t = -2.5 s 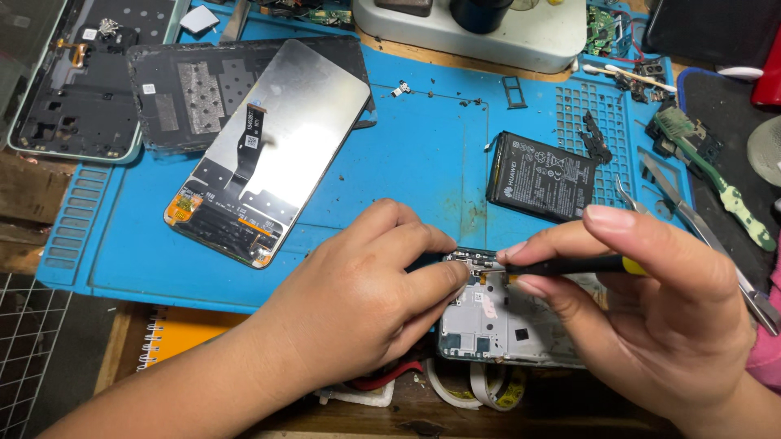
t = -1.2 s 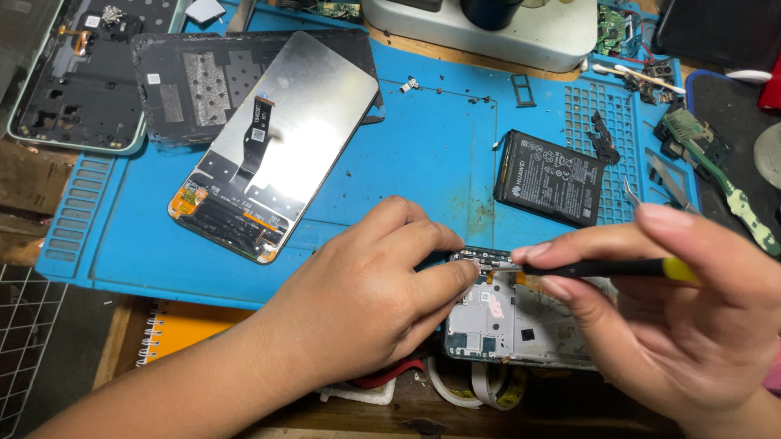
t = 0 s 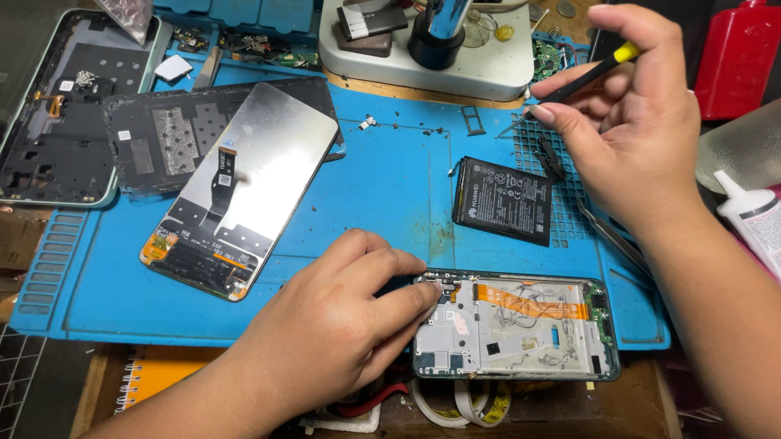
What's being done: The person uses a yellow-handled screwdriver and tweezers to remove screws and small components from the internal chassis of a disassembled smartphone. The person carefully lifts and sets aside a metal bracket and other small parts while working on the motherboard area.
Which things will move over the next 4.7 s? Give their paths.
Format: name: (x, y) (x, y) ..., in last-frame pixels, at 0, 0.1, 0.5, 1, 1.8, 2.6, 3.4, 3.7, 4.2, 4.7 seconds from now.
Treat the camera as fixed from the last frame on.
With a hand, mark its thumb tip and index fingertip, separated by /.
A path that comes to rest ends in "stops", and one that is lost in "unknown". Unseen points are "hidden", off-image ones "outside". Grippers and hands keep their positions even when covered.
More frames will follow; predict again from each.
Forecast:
black screwdriver with yellow cap: (574, 88) (592, 78) (571, 204) (535, 232) (521, 213) (509, 214) (466, 265) (445, 289) (489, 279) (518, 281)
open smartphone chassis: (516, 327) (515, 327) (507, 324) (497, 317) (502, 315) (502, 315) (497, 326) (497, 332) (498, 324) (502, 320)
left hand: (419, 322)/(433, 292) (418, 321)/(432, 292) (423, 316)/(432, 292) (424, 313)/(431, 289) stops
right hand: (553, 108)/(604, 40) (569, 102)/(632, 25) (556, 208)/(612, 119) (517, 247)/(565, 155) (504, 224)/(531, 150) (494, 225)/(520, 154) (475, 304)/(477, 270) (457, 308)/(458, 273) (478, 304)/(490, 250) (505, 294)/(538, 242)

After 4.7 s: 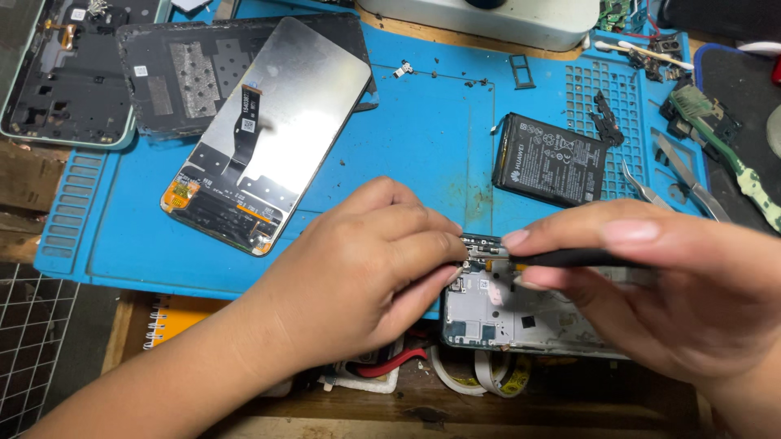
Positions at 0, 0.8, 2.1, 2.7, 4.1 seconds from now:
black screwdriver with yellow cap: (570, 257) (600, 253) (601, 255) (556, 254) (537, 243)
right hand: (548, 270)/(606, 213) (554, 263)/(664, 188) (556, 269)/(663, 196) (524, 277)/(601, 201) (495, 272)/(561, 190)

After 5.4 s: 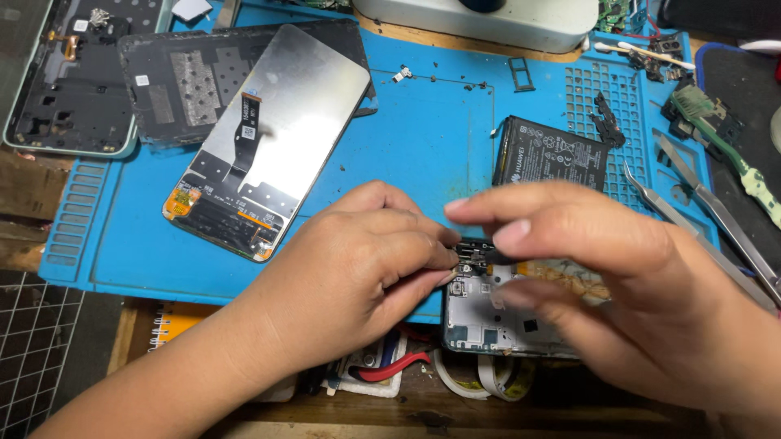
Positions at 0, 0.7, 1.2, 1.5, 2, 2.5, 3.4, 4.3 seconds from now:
black screwdriver with yellow cap: (498, 256) (507, 257) (513, 258) (704, 235) (646, 327) (564, 328) (708, 77) (727, 82)
open smartphone chassis: (541, 305) (529, 310) (531, 308) (557, 310) (554, 305) (576, 306) (556, 314) (555, 310)
left hand: (440, 283)/(439, 268) (441, 285)/(440, 269) (441, 285)/(448, 263) (447, 297)/(445, 273) (466, 384)/(449, 270) (481, 351)/(473, 263) (471, 372)/(466, 259) (472, 363)/(473, 258)
right hand: (502, 297)/(524, 228) (493, 287)/(513, 226) (508, 274)/(515, 217) (658, 244)/(765, 135) (609, 331)/(614, 292) (581, 377)/(589, 344) (663, 99)/outside (674, 100)/outside

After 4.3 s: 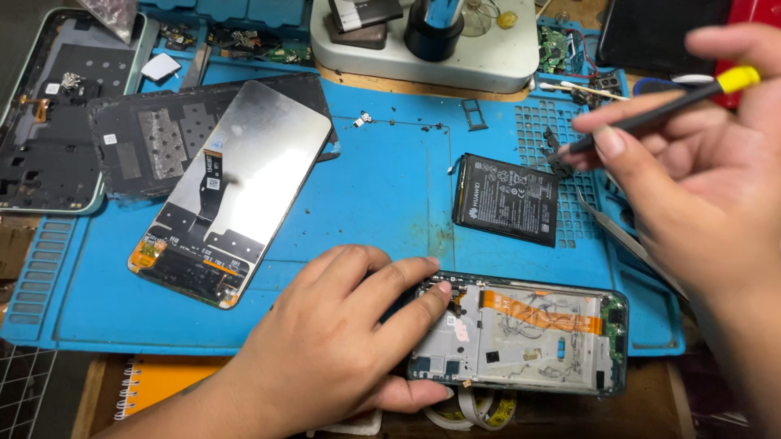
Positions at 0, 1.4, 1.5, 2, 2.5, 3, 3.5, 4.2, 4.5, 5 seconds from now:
black screwdriver with yellow cap: (649, 117) (558, 229) (557, 230) (555, 231) (563, 242) (547, 225) (540, 222) (548, 232) (551, 239) (475, 261)
left hand: (443, 392)/(438, 288) (440, 393)/(436, 290) (442, 392)/(437, 289) (441, 390)/(436, 291) (442, 389)/(437, 292) (439, 396)/(432, 289) (438, 398)/(432, 286) (441, 396)/(433, 286) (438, 398)/(434, 286) (439, 397)/(422, 296)
right hand: (608, 134)/(687, 61) (545, 253)/(593, 176) (544, 254)/(592, 176) (540, 256)/(590, 179) (539, 263)/(601, 190) (532, 242)/(578, 164) (523, 239)/(565, 168) (527, 249)/(579, 183) (522, 261)/(584, 190) (474, 305)/(462, 239)

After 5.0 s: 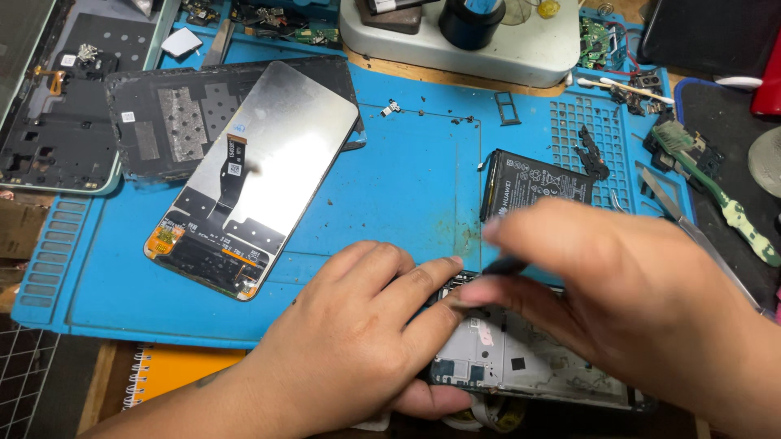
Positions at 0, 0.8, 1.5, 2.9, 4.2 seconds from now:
black screwdriver with yellow cap: (504, 265) (516, 274) (522, 265) (732, 68) (651, 258)
right hand: (500, 309)/(493, 240) (500, 298)/(538, 227) (495, 302)/(519, 242) (671, 111)/(666, 106) (667, 249)/(682, 237)

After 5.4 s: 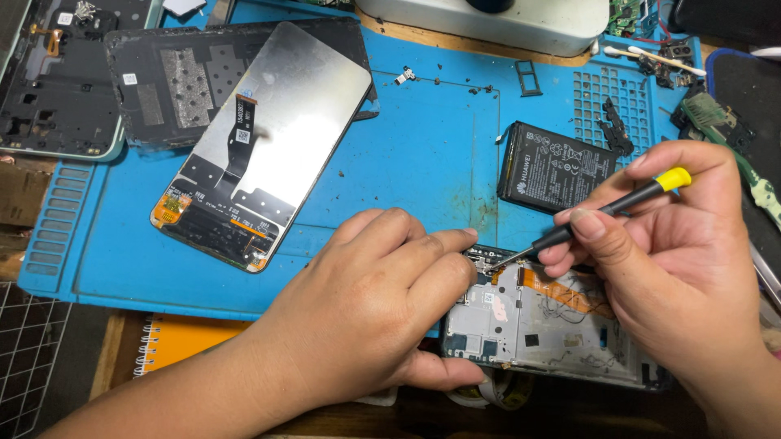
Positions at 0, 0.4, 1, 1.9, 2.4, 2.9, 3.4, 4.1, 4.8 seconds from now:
black screwdriver with yellow cap: (591, 221) (590, 220) (606, 230) (534, 267) (525, 278) (550, 263) (566, 254) (674, 242) (669, 74)
right hand: (593, 221)/(640, 172) (593, 220)/(637, 172) (597, 235)/(659, 185) (517, 294)/(526, 230) (528, 302)/(542, 251) (512, 300)/(560, 235) (524, 299)/(600, 221) (624, 258)/(718, 178) (638, 90)/(730, 42)

